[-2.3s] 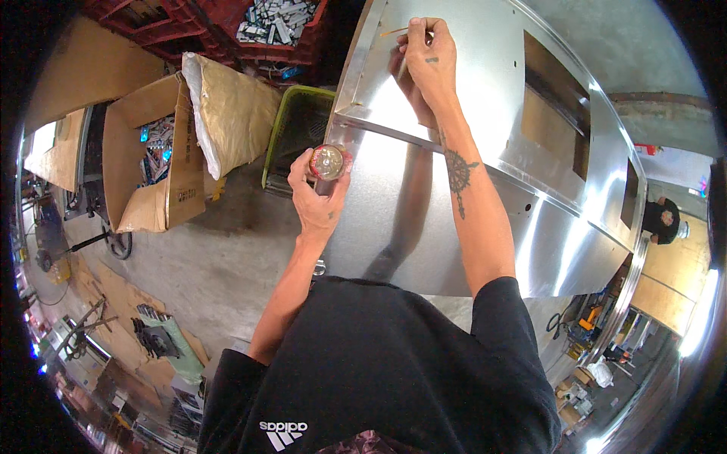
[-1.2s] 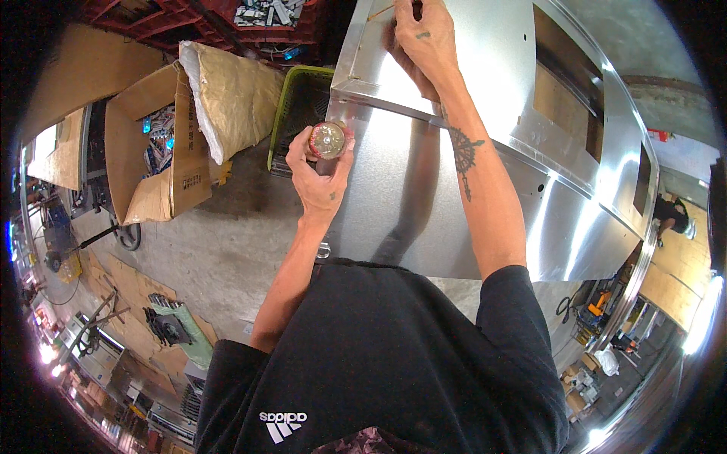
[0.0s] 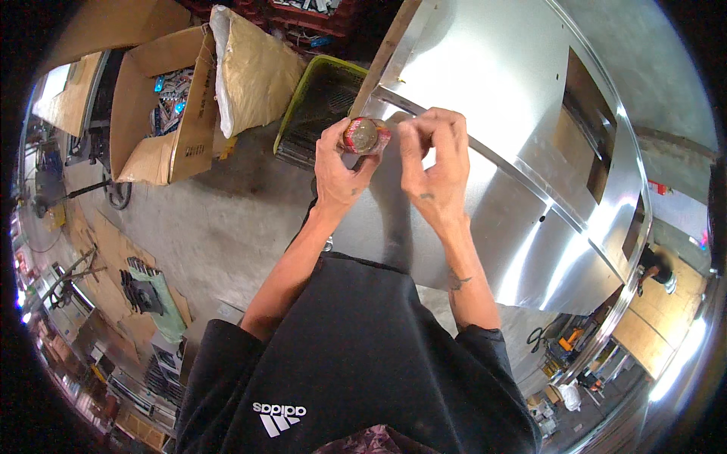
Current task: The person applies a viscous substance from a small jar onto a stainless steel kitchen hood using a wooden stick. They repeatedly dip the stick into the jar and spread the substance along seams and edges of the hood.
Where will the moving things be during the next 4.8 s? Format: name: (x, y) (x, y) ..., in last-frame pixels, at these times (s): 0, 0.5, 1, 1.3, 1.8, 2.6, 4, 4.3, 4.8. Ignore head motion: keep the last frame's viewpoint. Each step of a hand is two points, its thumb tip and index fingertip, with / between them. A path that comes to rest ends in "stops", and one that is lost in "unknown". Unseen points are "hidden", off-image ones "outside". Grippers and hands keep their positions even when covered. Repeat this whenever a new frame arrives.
small round jar with red label: (363, 135) (359, 136) (355, 136) (354, 137) (352, 136) (352, 136) (363, 140) (365, 134) (343, 128)
thin wooden stick: (392, 125) (414, 104) (459, 1) (448, 4) (444, 4) (444, 3) (379, 139) (379, 133) (430, 40)
left hand: (374, 154)/(342, 119) (373, 152)/(339, 119) (370, 150)/(334, 120) (369, 150)/(332, 121) (369, 149)/(332, 122) (370, 148)/(332, 121) (374, 157)/(345, 123) (373, 152)/(345, 118) (361, 141)/(321, 112)
right hand: (405, 129)/(411, 126) (432, 96)/(440, 94) outside/(470, 6) outside/(464, 6) outside/(460, 5) outside/(461, 5) (391, 147)/(394, 140) (387, 145)/(390, 136) (481, 52)/(486, 53)

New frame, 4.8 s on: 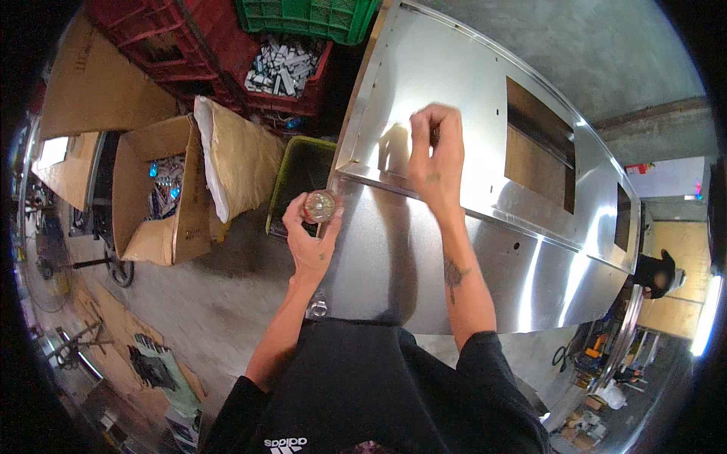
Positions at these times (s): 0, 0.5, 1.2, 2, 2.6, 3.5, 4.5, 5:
small round jar with red label: (320, 207) (321, 46) (352, 36) (354, 35) (355, 35) (356, 34) (369, 37) (365, 36)
thin wooden stick: (378, 116) (402, 52) (390, 59) (391, 58) (390, 58) (391, 58) (389, 34) (412, 32)
left hand: (337, 216)/(300, 195) (348, 49)/(309, 42) (371, 43)/(338, 34) (375, 44)/(339, 33) (375, 44)/(341, 32) (374, 43)/(343, 31) (374, 50)/(359, 24) (378, 48)/(352, 27)
right hand: (415, 121)/(421, 119) (412, 46)/(410, 56) (400, 50)/(404, 53) (400, 49)/(403, 52) (399, 49)/(404, 52) (399, 50)/(403, 54) (395, 34)/(399, 30) (419, 33)/(425, 35)

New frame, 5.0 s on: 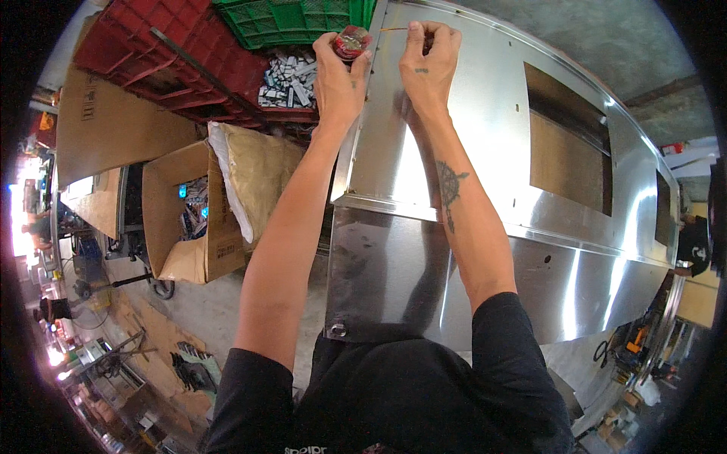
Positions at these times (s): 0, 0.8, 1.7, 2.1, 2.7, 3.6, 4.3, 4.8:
thin wooden stick: (400, 30) (390, 42) (389, 42) (391, 42) (390, 42) (368, 38) (407, 18) (397, 24)
right hand: (408, 29)/(416, 30) (396, 31)/(404, 32) (395, 32)/(402, 32) (396, 32)/(403, 32) (395, 33)/(403, 33) (370, 35)/(376, 30) (414, 10)/(420, 17) (403, 14)/(410, 17)

